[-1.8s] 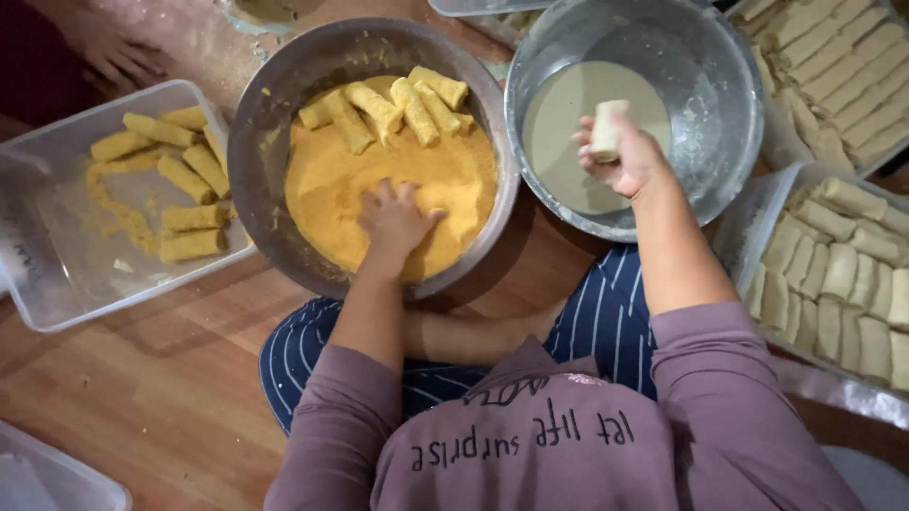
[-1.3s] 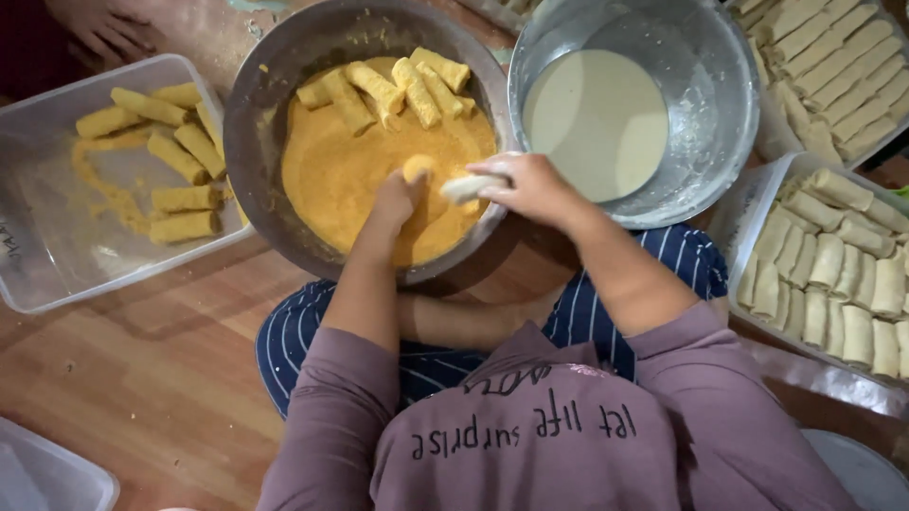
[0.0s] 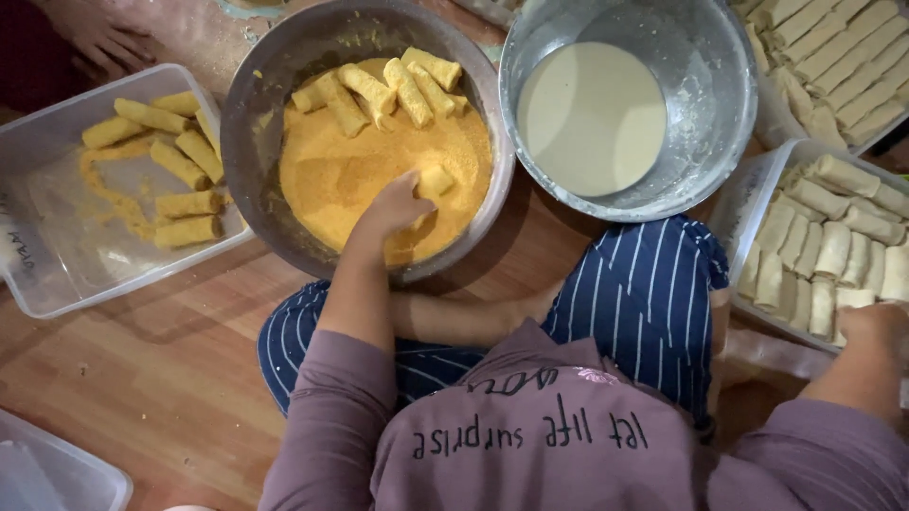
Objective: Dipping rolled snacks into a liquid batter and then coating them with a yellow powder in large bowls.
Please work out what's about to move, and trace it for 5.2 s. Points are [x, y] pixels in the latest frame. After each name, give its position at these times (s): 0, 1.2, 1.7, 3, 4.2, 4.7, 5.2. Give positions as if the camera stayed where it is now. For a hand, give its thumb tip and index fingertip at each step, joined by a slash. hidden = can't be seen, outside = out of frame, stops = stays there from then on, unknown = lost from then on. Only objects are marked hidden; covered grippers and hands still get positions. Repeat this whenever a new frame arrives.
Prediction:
rolled snack: [433, 182] [333, 123] stops
rolled snack: [854, 308] [618, 117] [503, 169] [461, 181] [349, 111] stops
rolled snack: hidden hidden [854, 315] [823, 290] [626, 119] [541, 134] [439, 161]
left hand: [429, 207]/[422, 179] [460, 202]/[445, 174] [437, 164]/[420, 178] [449, 204]/[438, 165] [472, 205]/[468, 171] [429, 185]/[403, 178] [449, 183]/[428, 162]
right hand: [849, 311]/[888, 314] [614, 101]/[594, 108] [504, 182]/[497, 153] [816, 289]/[840, 291] [625, 91]/[610, 95] [543, 154]/[549, 113] [690, 135]/[692, 125]

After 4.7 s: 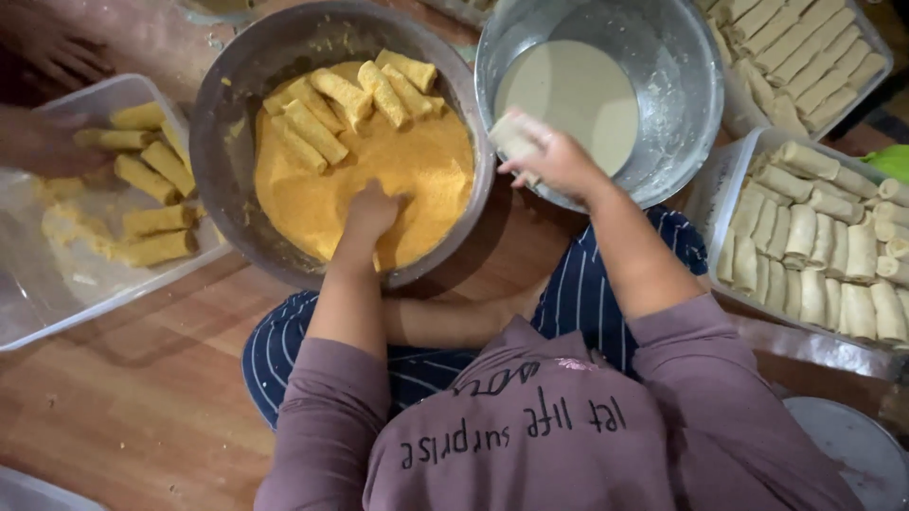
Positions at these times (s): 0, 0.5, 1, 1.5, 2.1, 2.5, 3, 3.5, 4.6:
rolled snack: [514, 138] [413, 170] [432, 193] [426, 189] [348, 138] [335, 125] stops
rolled snack: hidden [801, 270] [780, 261] [779, 235] [590, 121] [594, 107] [574, 125] [436, 185] [416, 192]
left hand: [408, 194]/[381, 189] [427, 192]/[404, 172] [394, 161]/[409, 166] [422, 211]/[411, 181] [346, 141]/[320, 128] [416, 166]/[403, 140] [415, 201]/[383, 185] [436, 202]/[432, 181] [417, 213]/[405, 189]
right hand: [518, 157]/[521, 115] [663, 129]/[664, 118] [767, 259]/[779, 273] [773, 236]/[790, 224] [598, 135]/[598, 122] [578, 92]/[583, 86] [583, 93]/[560, 106] [530, 138]/[527, 128] [745, 239]/[746, 243]

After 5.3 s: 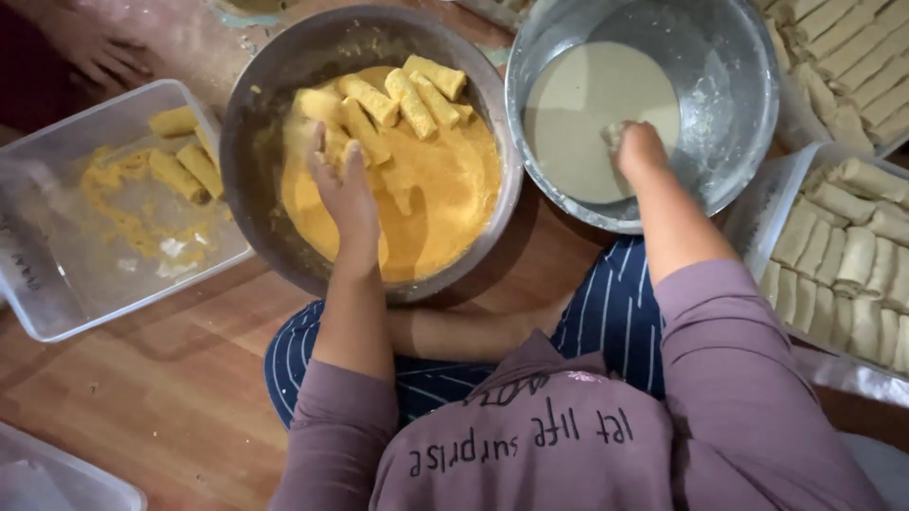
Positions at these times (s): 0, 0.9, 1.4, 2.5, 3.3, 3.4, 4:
rolled snack: [307, 125] [308, 80] stops
rolled snack: [614, 138] [524, 160] [452, 188] [445, 197] [470, 124] stops
rolled snack: hidden hidden hidden [642, 141] [611, 128] [595, 139] [427, 224]
left hand: [354, 143]/[320, 125] [434, 193]/[411, 195] [451, 212]/[447, 187] [454, 212]/[436, 202] [452, 226]/[432, 194] [437, 224]/[406, 203] [419, 198]/[422, 195]
right hand: [625, 130]/[619, 132] [525, 181]/[524, 140] [726, 147]/[727, 139] [644, 148]/[658, 142] [621, 98]/[609, 113] [594, 108]/[585, 129] [467, 194]/[450, 192]

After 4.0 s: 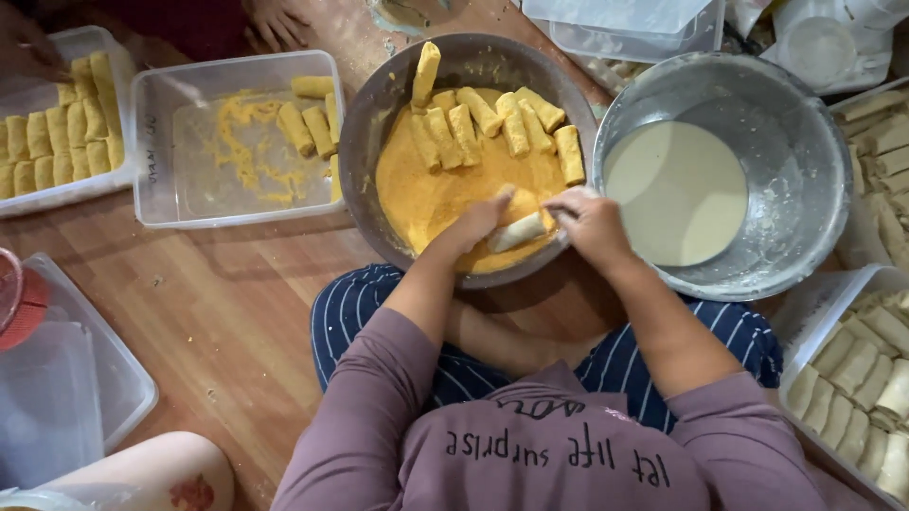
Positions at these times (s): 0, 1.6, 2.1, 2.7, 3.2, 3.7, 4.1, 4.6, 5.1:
rolled snack: [517, 231] [516, 218] [520, 222] [585, 147] stops
rolled snack: hidden outside [699, 199] [737, 173] [617, 221] [528, 203] [567, 221] [538, 225] [566, 206]
rolled snack: hidden hidden hidden hidden hidden hidden [904, 449] outside [714, 207]
left hand: [513, 207]/[511, 206] [514, 226]/[498, 209] [530, 223]/[507, 213] [536, 236]/[525, 215] [520, 201]/[494, 206] [507, 208]/[490, 191] [506, 185]/[516, 187] [517, 235]/[505, 232] [531, 228]/[524, 204]
right hand: [560, 216]/[546, 209] outside [687, 212]/[698, 196] [718, 158]/[687, 164] [575, 230]/[569, 205] [850, 333]/[890, 333] [889, 454]/outside outside [711, 217]/[726, 204]

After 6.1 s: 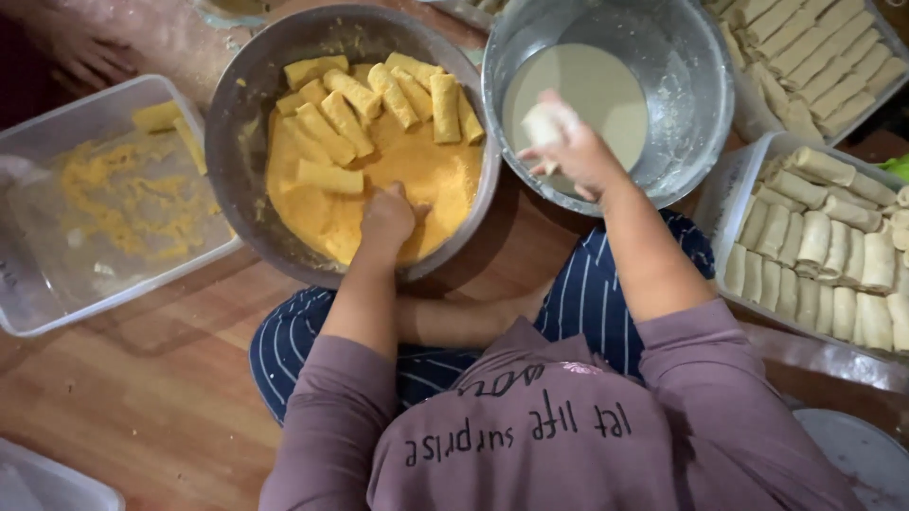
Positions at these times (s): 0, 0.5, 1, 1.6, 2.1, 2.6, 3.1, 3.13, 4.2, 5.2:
rolled snack: [545, 128] [427, 179] [424, 196] [359, 152] [314, 136] stops
rolled snack: hidden hidden [782, 275] [794, 237] [598, 130] [589, 126] [536, 125] [517, 134] [424, 187] [256, 140]
rolled snack: hidden hidden hidden hidden hidden hidden hidden hidden [754, 262] [619, 143]
left hand: [426, 206]/[402, 196] [423, 198]/[407, 182] [395, 178]/[400, 165] [368, 169]/[344, 152] [357, 161]/[334, 142] [439, 209]/[425, 173] [418, 203]/[394, 196] [418, 200]/[395, 196] [426, 184]/[413, 179] [376, 205]/[366, 203]
right hand: [538, 146]/[541, 100] [640, 130]/[641, 119] [780, 278]/[805, 278] [797, 231]/[804, 232] [601, 152]/[607, 132] [580, 110]/[570, 110] [524, 156]/[527, 98] [510, 166]/[515, 96] [756, 254]/[771, 266] [621, 148]/[633, 133]

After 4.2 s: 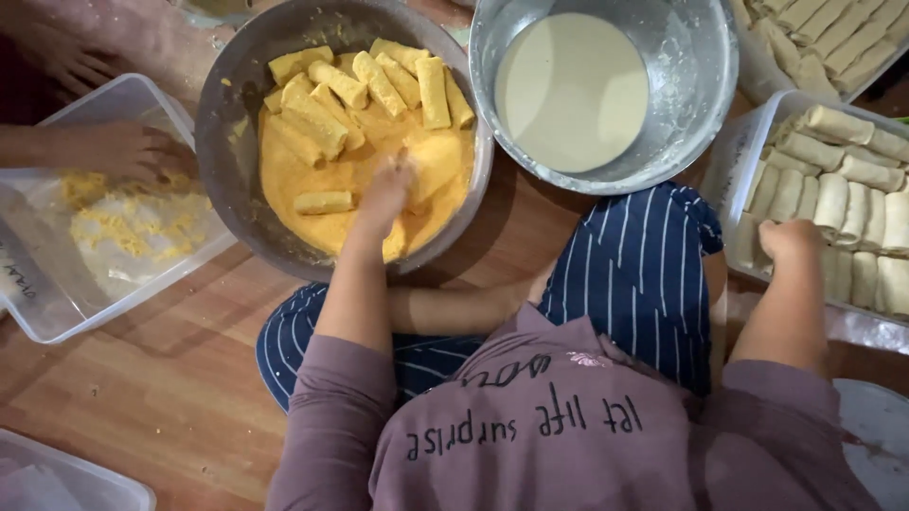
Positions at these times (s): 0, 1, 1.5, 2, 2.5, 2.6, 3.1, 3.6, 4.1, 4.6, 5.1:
rolled snack: [422, 173] [249, 133] stops
rolled snack: [767, 238] [624, 118] [571, 121] [566, 117] [425, 188] [429, 180] [417, 189] [426, 182] [431, 191] [279, 167] [283, 176]
rolled snack: hidden hidden hidden hidden hidden hidden [801, 203] [805, 180] [583, 106] [576, 98] [541, 99]
left hand: [421, 170]/[408, 165] [371, 193]/[361, 191] [344, 203]/[321, 196] [437, 210]/[417, 172] [406, 171]/[415, 181] [426, 195]/[420, 180] [387, 164]/[377, 158] [427, 202]/[401, 183] [431, 209]/[414, 187] [298, 168]/[250, 175] [421, 209]/[399, 200]
right hand: [768, 230]/[785, 242] [624, 124]/[636, 107] [567, 113]/[570, 104] [566, 71]/[551, 103] [474, 145]/[467, 138] [516, 119]/[515, 109] [772, 198]/[784, 193] [792, 190]/[824, 184] [589, 121]/[597, 109] [564, 84]/[570, 80] [523, 112]/[540, 73]

